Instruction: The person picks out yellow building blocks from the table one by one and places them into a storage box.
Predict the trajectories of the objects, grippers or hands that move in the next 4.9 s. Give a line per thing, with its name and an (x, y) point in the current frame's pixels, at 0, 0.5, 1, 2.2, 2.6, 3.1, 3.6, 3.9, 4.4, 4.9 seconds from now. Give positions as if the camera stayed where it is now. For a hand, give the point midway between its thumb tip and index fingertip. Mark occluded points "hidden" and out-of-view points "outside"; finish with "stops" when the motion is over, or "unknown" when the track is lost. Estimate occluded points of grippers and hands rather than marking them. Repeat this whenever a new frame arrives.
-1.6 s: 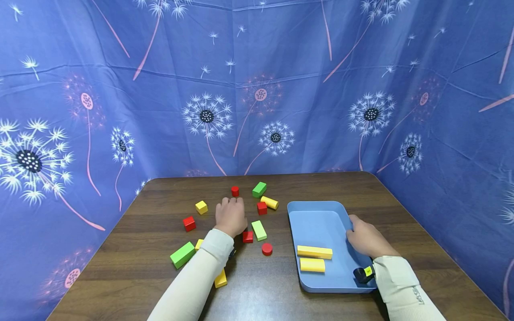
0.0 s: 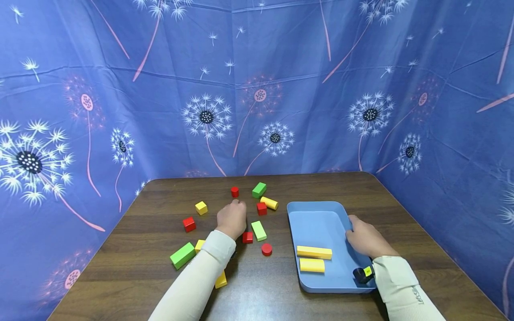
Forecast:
yellow cube block: hidden (248, 215) (250, 212) (259, 210) (265, 208) (274, 211) (281, 215) (284, 216) (289, 218) (292, 221)
left hand: (245, 216) (248, 215) (252, 214) (263, 211) (270, 209) (278, 215) (285, 219) (288, 221) (292, 225) (295, 227)

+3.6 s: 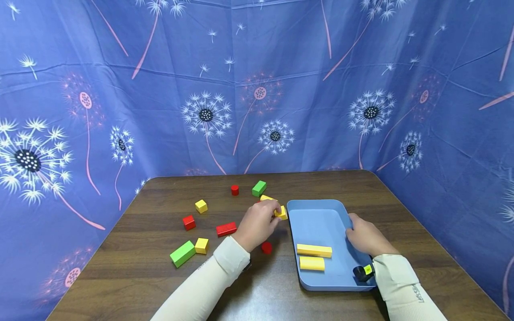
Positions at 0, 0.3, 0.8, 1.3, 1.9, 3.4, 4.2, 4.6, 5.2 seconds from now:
yellow cube block: (281, 213) (284, 214) (289, 217) (292, 220) (295, 223) (298, 229) (301, 234) (301, 237) (303, 241)
left hand: (285, 217) (288, 220) (292, 223) (295, 225) (298, 228) (303, 233) (305, 238) (304, 240) (303, 242)

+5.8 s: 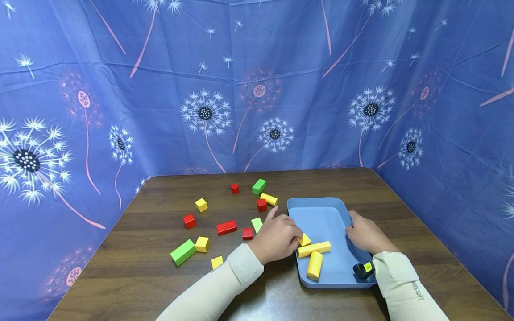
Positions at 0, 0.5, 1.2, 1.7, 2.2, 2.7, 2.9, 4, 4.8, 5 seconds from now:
left hand: (304, 241) (305, 243) (306, 244) (305, 246) (302, 238) (287, 228) (279, 225) (251, 215) (234, 211) (230, 211)

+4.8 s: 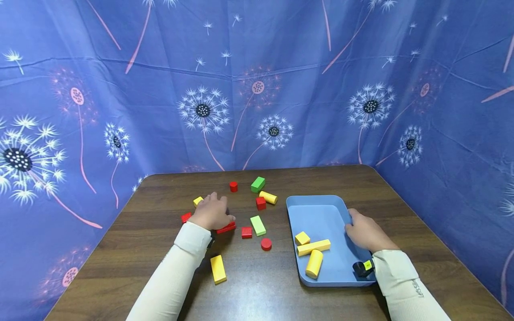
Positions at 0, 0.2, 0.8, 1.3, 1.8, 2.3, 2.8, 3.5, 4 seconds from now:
left hand: (233, 210) (229, 210) (226, 209) (224, 212) (222, 209) (219, 213) (221, 215) (222, 213) (221, 206)

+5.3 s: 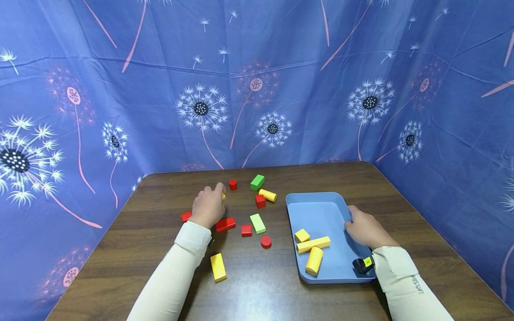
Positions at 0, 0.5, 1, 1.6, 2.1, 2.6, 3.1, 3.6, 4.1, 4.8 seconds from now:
yellow cube block: (223, 196) (225, 196) (235, 198) (248, 200) (255, 204) (264, 208) (272, 212) (283, 220) (285, 224) (295, 237)
left hand: (225, 201) (230, 202) (241, 206) (250, 207) (258, 211) (267, 215) (276, 218) (285, 225) (287, 229) (296, 242)

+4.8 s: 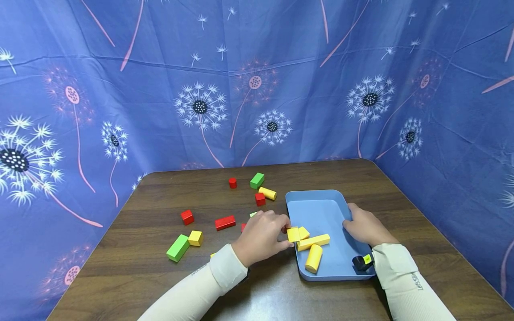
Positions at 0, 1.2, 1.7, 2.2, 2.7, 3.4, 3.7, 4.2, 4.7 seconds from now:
yellow cube block: (294, 235) (304, 248) (305, 251) (308, 254) (309, 256) stops
left hand: (295, 240) (308, 250) (308, 253) (312, 257) (313, 257) (313, 258) (314, 258) (313, 259) (311, 255)

